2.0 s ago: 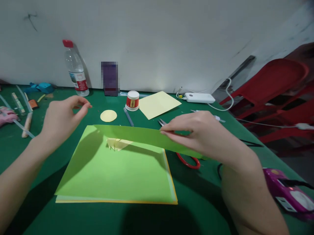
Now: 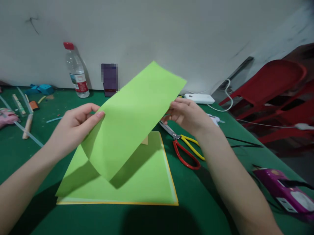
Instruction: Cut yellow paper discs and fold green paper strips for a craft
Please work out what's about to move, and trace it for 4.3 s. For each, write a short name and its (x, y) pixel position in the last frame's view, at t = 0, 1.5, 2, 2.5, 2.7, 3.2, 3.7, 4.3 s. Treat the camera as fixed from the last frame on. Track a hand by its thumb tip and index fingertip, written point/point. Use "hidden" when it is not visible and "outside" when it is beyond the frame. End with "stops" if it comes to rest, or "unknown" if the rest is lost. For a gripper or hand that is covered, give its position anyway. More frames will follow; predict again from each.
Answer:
green paper sheet: (132, 119) (135, 116) (135, 143) (131, 123) (123, 142) (105, 143) (132, 137) (144, 127)

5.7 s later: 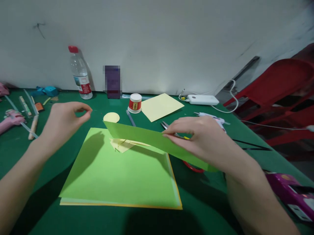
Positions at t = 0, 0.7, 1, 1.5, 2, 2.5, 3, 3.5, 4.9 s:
green paper sheet: (155, 140) (143, 149) (147, 152) (133, 149) (134, 143) (129, 142) (133, 158) (136, 145) (112, 119)
left hand: (93, 111)/(94, 112) (127, 147)/(126, 150) (123, 149)/(126, 153) (119, 152)/(120, 155) (112, 154)/(115, 154) (107, 156)/(109, 155) (126, 155)/(131, 150) (114, 138)/(116, 139) (92, 119)/(98, 119)
right hand: (167, 134)/(165, 141) (136, 146)/(131, 147) (138, 146)/(134, 150) (145, 140)/(142, 144) (156, 131)/(153, 136) (187, 100)/(184, 103) (138, 153)/(133, 156) (150, 144)/(147, 150) (178, 112)/(175, 116)

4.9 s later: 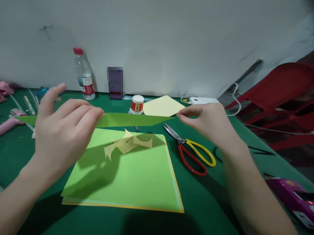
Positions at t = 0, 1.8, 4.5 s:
green paper sheet: (115, 119) (148, 142) hidden
scissors with red and yellow handles: (185, 144) (185, 144) (178, 168)
left hand: (97, 119)/(102, 119) (128, 131)/(117, 144) unknown
right hand: (181, 115)/(178, 118) outside (190, 203)/(143, 189)

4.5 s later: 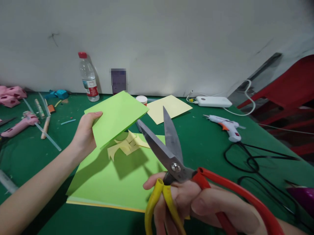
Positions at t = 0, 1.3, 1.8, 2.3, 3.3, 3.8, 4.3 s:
green paper sheet: hidden (112, 118) (120, 125) (129, 137) stops

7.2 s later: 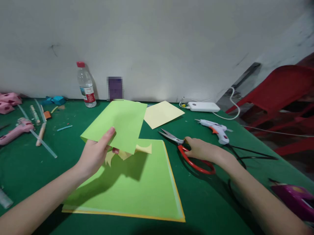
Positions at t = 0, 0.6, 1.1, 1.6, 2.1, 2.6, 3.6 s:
green paper sheet: (119, 125) (123, 130) (130, 137) (153, 155) (135, 137) (157, 165) (151, 171)
scissors with red and yellow handles: (184, 145) (188, 149) (205, 163) stops
left hand: (118, 131)/(118, 140) (120, 135)/(120, 145) (135, 149)/(132, 165) (135, 154)/(138, 147) (111, 108)/(112, 111) (114, 133)/(112, 138) (141, 130)/(140, 136)
right hand: (186, 152)/(186, 147) (188, 154)/(191, 154) (144, 158)/(144, 164) (163, 159)/(158, 155) (190, 126)/(191, 128) (206, 102)/(210, 108) (184, 131)/(193, 132)

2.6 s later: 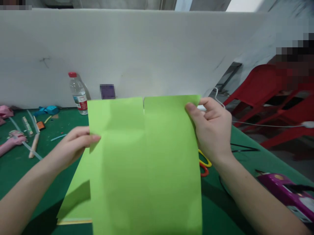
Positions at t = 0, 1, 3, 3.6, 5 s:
green paper sheet: (146, 166) (141, 172) (135, 168) (139, 163) (133, 144)
left hand: (105, 139)/(104, 144) (130, 134)/(130, 140) (109, 127)/(108, 136) (107, 126)/(106, 135) (102, 126)/(105, 126)
right hand: (183, 105)/(188, 110) (169, 132)/(177, 132) (163, 121)/(165, 124) (156, 128)/(161, 133) (162, 134)/(163, 142)

